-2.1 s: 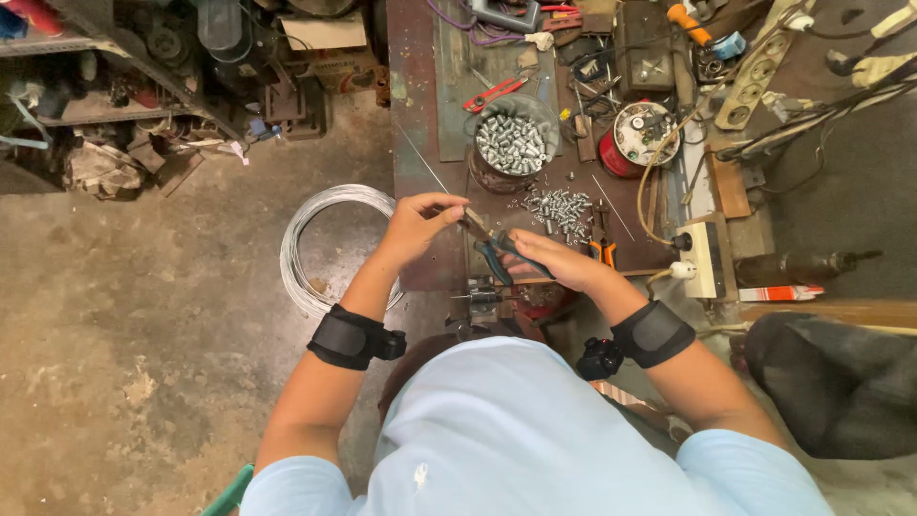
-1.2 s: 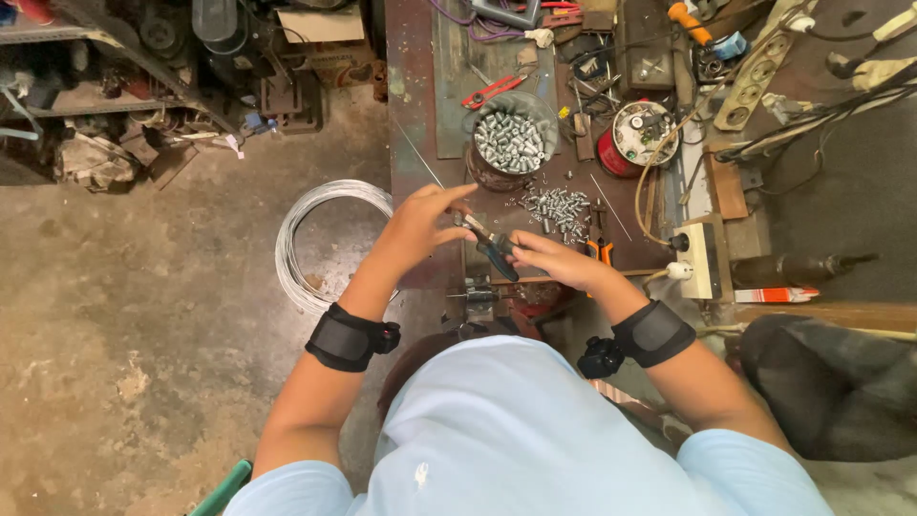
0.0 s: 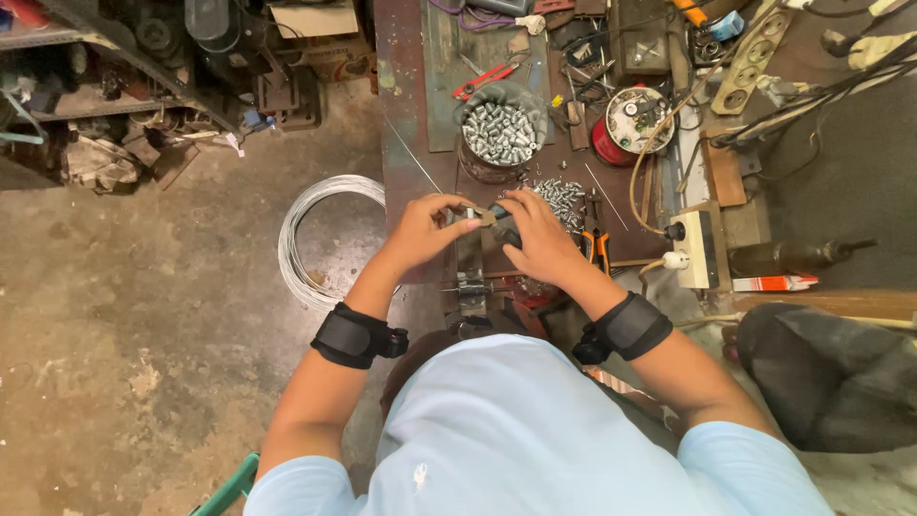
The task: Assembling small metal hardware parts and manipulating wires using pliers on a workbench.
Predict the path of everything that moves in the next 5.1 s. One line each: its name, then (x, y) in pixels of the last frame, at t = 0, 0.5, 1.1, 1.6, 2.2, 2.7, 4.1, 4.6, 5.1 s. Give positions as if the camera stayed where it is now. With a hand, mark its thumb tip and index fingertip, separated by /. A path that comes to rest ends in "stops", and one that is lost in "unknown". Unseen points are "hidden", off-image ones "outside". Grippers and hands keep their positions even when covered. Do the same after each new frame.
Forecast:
blue and black handled pliers: (497, 222) (496, 222) (493, 221) (491, 212) (495, 230) (498, 232) (526, 247) stops
thin length of steel wire: (420, 165) (421, 166) (416, 162) (414, 157) (415, 159) (410, 162) (429, 171) (426, 171) (422, 147)
small silver wire spring: (470, 214) (470, 218) (467, 204) (465, 195) (468, 204) (463, 198) (492, 219) (491, 216) (528, 124)
left hand: (476, 227)/(470, 207) (477, 228)/(470, 215) (476, 213)/(469, 201) (471, 204)/(468, 193) (472, 214)/(474, 202) (468, 204)/(464, 195) (486, 227)/(486, 217) (487, 223)/(485, 208) (463, 204)/(464, 196)
right hand: (510, 245)/(502, 199) (501, 254)/(498, 211) (497, 245)/(499, 203) (490, 236)/(496, 195) (500, 249)/(496, 223) (507, 254)/(498, 243) (502, 220)/(499, 216) (500, 220)/(500, 218) (522, 137)/(534, 126)

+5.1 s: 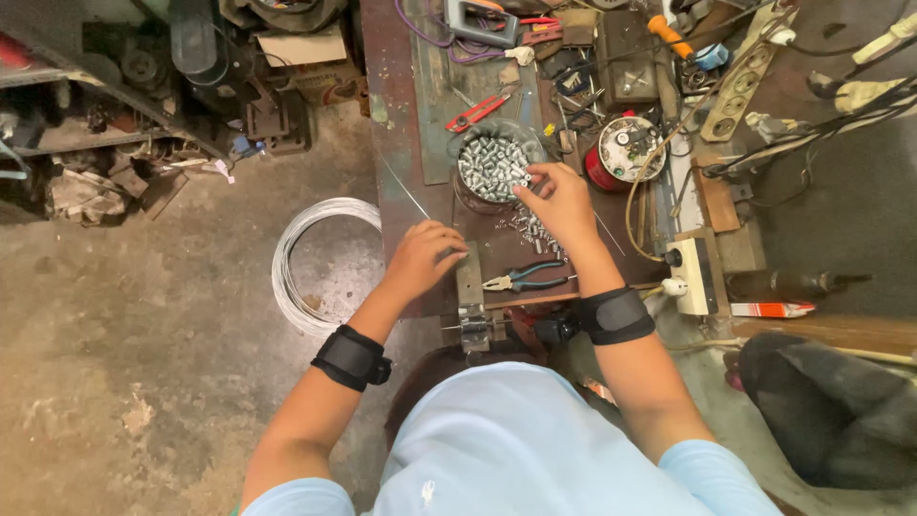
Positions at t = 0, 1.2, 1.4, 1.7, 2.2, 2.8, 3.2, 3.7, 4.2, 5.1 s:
thin length of steel wire: (417, 204) (291, 322) (268, 345) (277, 365) (290, 393) (391, 393) (404, 386) (410, 395) (404, 390) (422, 381)
metal winding crank rod: (491, 322) (493, 326) (492, 331) (493, 329) (497, 339) (494, 340) (491, 336) (493, 341) (493, 344) (492, 363)
left hand: (460, 258)/(460, 250) (439, 303)/(411, 308) (442, 321)/(415, 329) (438, 323)/(426, 329) (443, 353)/(440, 353) (456, 336)/(458, 337) (457, 337)/(461, 339) stops
right hand: (516, 191)/(528, 179) (498, 322)/(499, 317) (500, 333)/(496, 327) (496, 340)/(497, 327) (505, 337)/(509, 328) (499, 319)/(504, 310) (502, 308)/(507, 300) (501, 303)/(505, 295) (504, 298)/(504, 290) (503, 332)/(505, 325)

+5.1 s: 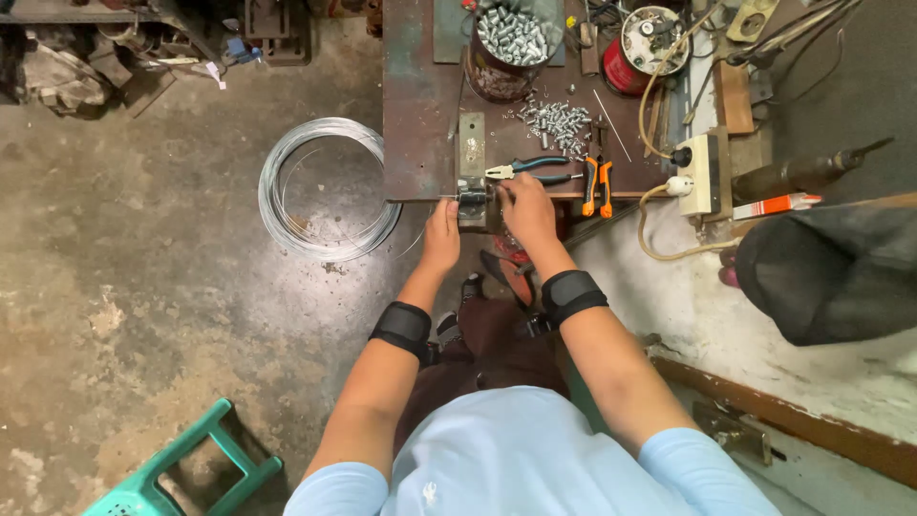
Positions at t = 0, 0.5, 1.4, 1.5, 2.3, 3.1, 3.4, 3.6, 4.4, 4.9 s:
thin length of steel wire: (414, 241) (419, 244) hidden hidden (425, 217) hidden hidden hidden hidden hidden
metal winding crank rod: (491, 192) (495, 214) (505, 202) (505, 189) (504, 224) (499, 208) (503, 216) (505, 189) (504, 213) (500, 200)
right hand: (500, 190)/(502, 186) (503, 229)/(504, 227) (518, 202)/(517, 193) (516, 178)/(520, 169) (516, 255)/(513, 243) (509, 227)/(510, 216) (520, 244)/(514, 232) (521, 189)/(513, 178) (523, 239)/(519, 226) (511, 208)/(506, 194)

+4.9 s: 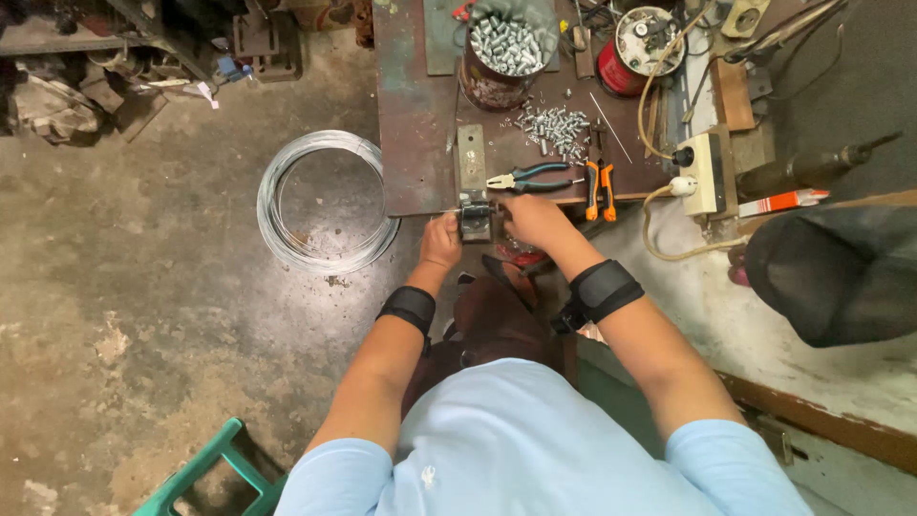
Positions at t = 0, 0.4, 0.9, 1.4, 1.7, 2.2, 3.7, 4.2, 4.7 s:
metal winding crank rod: (499, 209) (496, 232) (492, 185) (492, 227) (499, 214) (496, 215) (492, 220) stops
right hand: (510, 216)/(504, 203) (509, 264)/(510, 252) (508, 177)/(499, 164) (504, 260)/(501, 239) (517, 217)/(516, 201) (507, 241)/(504, 221) (499, 246)/(506, 245) (504, 246)/(507, 244) (510, 253)/(508, 248)

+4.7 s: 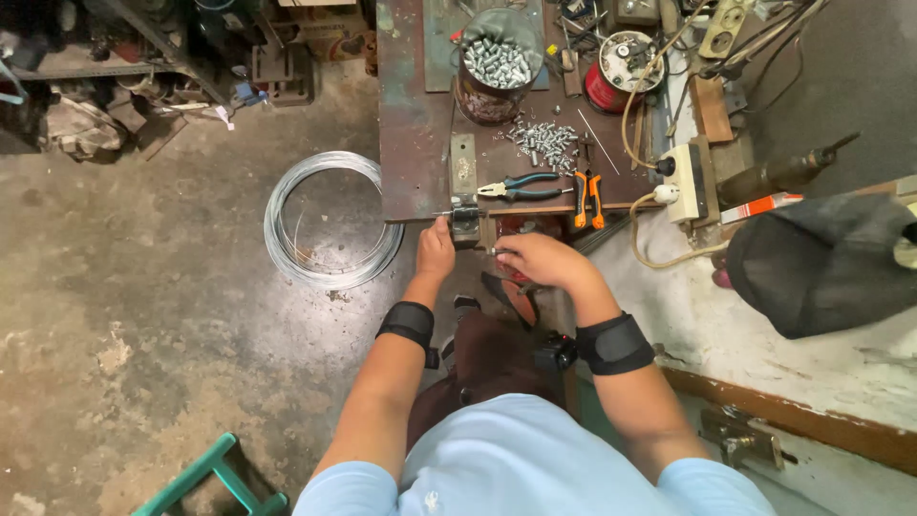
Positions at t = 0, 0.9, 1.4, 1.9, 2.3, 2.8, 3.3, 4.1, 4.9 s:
metal winding crank rod: (487, 232) (487, 233) (486, 198) (486, 218) (493, 233) (486, 217) (488, 223) (485, 240) (486, 215)
right hand: (503, 258)/(502, 254) (500, 252)/(497, 243) (502, 191)/(495, 181) (502, 228)/(495, 219) (511, 257)/(503, 245) (498, 239)/(489, 212) (501, 244)/(495, 230) (498, 268)/(499, 263) (500, 231)/(490, 204)

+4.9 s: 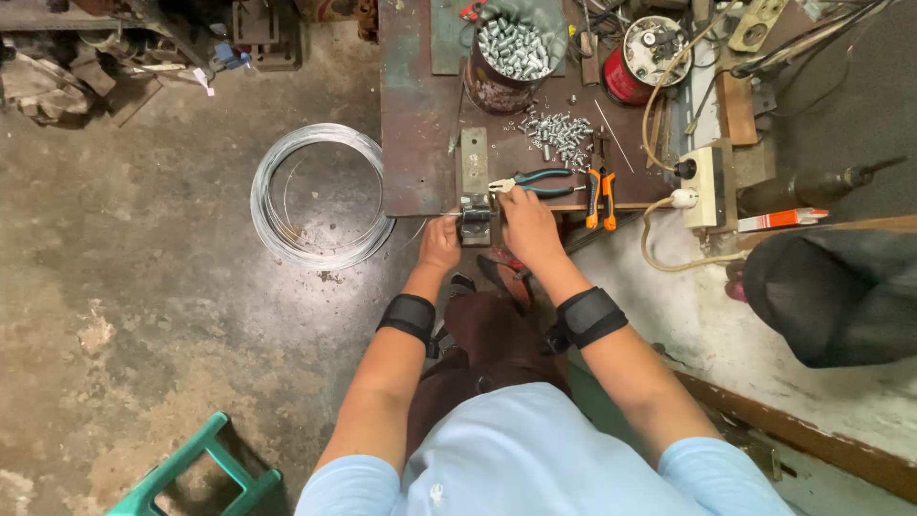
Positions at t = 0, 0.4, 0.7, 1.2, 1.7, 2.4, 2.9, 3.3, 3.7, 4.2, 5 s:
metal winding crank rod: (497, 205) (499, 235) (502, 226) (494, 204) (499, 212) (499, 231) (498, 218) (500, 216) (492, 202) (499, 222) (494, 234)
right hand: (512, 222)/(501, 194) (509, 265)/(508, 254) (521, 249)/(516, 240) (507, 218)/(496, 197) (516, 214)/(510, 198) (522, 258)/(513, 243) (507, 236)/(501, 221) (517, 228)/(514, 210) (507, 213)/(496, 183) (522, 240)/(514, 228) (516, 261)/(509, 249)

